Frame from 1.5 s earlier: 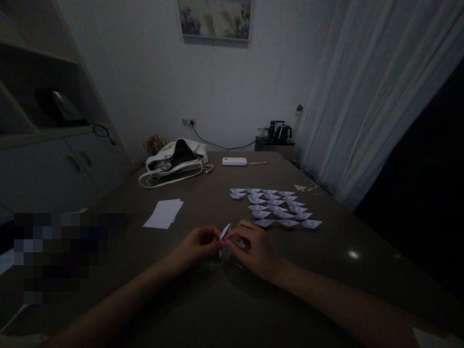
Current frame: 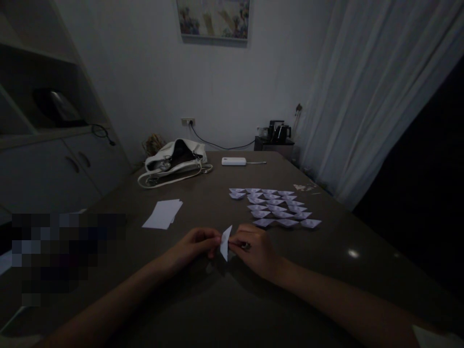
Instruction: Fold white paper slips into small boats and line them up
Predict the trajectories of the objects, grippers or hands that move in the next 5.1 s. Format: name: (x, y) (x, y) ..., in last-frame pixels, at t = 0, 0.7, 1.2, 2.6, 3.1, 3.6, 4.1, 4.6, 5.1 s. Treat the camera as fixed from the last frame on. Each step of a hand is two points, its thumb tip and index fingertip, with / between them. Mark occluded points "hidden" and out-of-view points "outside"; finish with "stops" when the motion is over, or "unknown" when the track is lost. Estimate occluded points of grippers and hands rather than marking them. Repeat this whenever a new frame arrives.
small white paper boat: (225, 243) (226, 242) (224, 244) (225, 250) (226, 254) (218, 255) (219, 251) (227, 230) (245, 200)
left hand: (225, 239)/(223, 247) (223, 238)/(222, 249) (224, 239)/(216, 251) (227, 246)/(220, 253) (226, 251)/(228, 253) (223, 249)/(219, 258) (219, 245)/(221, 251) (211, 224)/(212, 230) (211, 230)/(209, 238)
right hand: (229, 244)/(228, 248) (228, 245)/(225, 248) (228, 243)/(228, 250) (226, 237)/(227, 232) (228, 235)/(227, 235) (227, 239)/(226, 243) (231, 242)/(228, 246) (239, 221)/(238, 223) (256, 195)/(256, 196)

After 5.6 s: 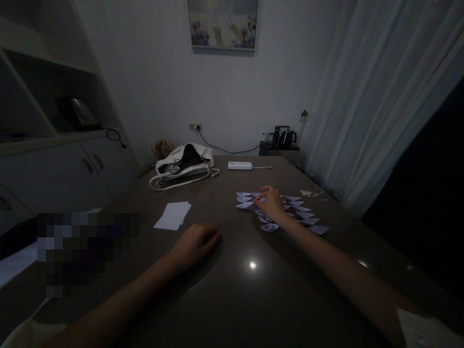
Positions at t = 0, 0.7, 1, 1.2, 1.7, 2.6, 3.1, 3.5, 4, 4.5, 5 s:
white paper slip: (172, 216) (172, 216) (172, 216) (172, 216) (172, 216) (177, 211) (175, 209) stops
left hand: (220, 235)/(218, 244) (221, 235)/(217, 245) (221, 235)/(217, 245) (221, 235)/(218, 244) (220, 235)/(217, 244) (182, 221)/(171, 216) (179, 215)/(171, 213) (177, 210)/(169, 209) (174, 211)/(170, 213) (173, 211)/(171, 214) (177, 213)/(172, 215)
right hand: (256, 200)/(256, 202) (255, 200)/(254, 202) (248, 206)/(246, 206) (249, 206)/(247, 207) (249, 204)/(247, 206) (238, 233)/(232, 232) (239, 237)/(230, 235) stops

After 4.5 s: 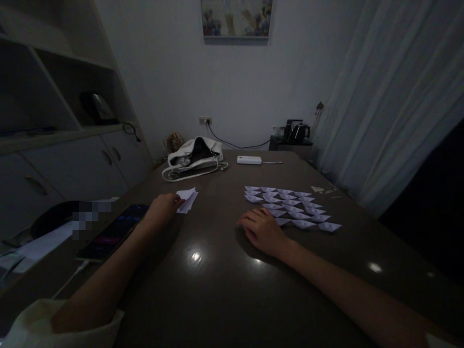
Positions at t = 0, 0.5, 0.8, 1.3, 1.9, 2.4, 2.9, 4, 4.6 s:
white paper slip: (185, 197) (185, 197) (186, 197) (186, 197) (181, 194) (229, 201) (233, 221) (229, 240) (228, 240)
left hand: (183, 201)/(181, 204) (187, 203)/(182, 205) (187, 204)/(183, 206) (187, 204)/(182, 199) (179, 201)/(177, 205) (213, 202)/(214, 205) (226, 219)/(223, 223) (215, 228)/(226, 232) (216, 227)/(225, 233)
right hand: (247, 227)/(239, 227) (247, 228)/(239, 227) (246, 228)/(238, 226) (246, 228)/(239, 227) (246, 228)/(239, 227) (238, 223)/(238, 211) (242, 222)/(244, 223) (248, 239)/(237, 241) (248, 240)/(237, 243)

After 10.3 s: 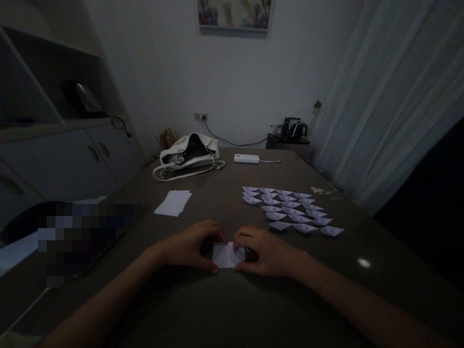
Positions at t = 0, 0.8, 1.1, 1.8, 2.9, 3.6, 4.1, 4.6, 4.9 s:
white paper slip: (228, 255) (233, 247) stops
left hand: (219, 273)/(226, 245) (223, 257)/(233, 239) (223, 258)/(233, 242) (223, 258)/(232, 244) (223, 250)/(232, 244) (228, 244)/(234, 242) (227, 240)/(236, 238) stops
right hand: (238, 270)/(234, 252) (242, 258)/(238, 245) (242, 258)/(239, 245) (242, 258)/(240, 245) (243, 257)/(234, 241) stops

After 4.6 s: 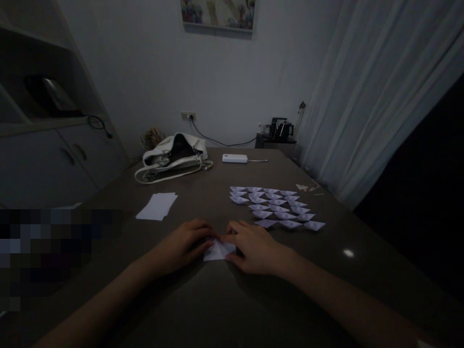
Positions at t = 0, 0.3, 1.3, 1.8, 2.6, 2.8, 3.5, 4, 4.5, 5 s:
right hand: (229, 258)/(219, 242) (228, 258)/(218, 241) (235, 246)/(220, 239) (235, 247)/(222, 240) (236, 244)/(223, 240) (237, 244)/(224, 240) (238, 243)/(226, 240) (239, 239)/(231, 240) (244, 236)/(237, 240) (242, 238)/(238, 241)

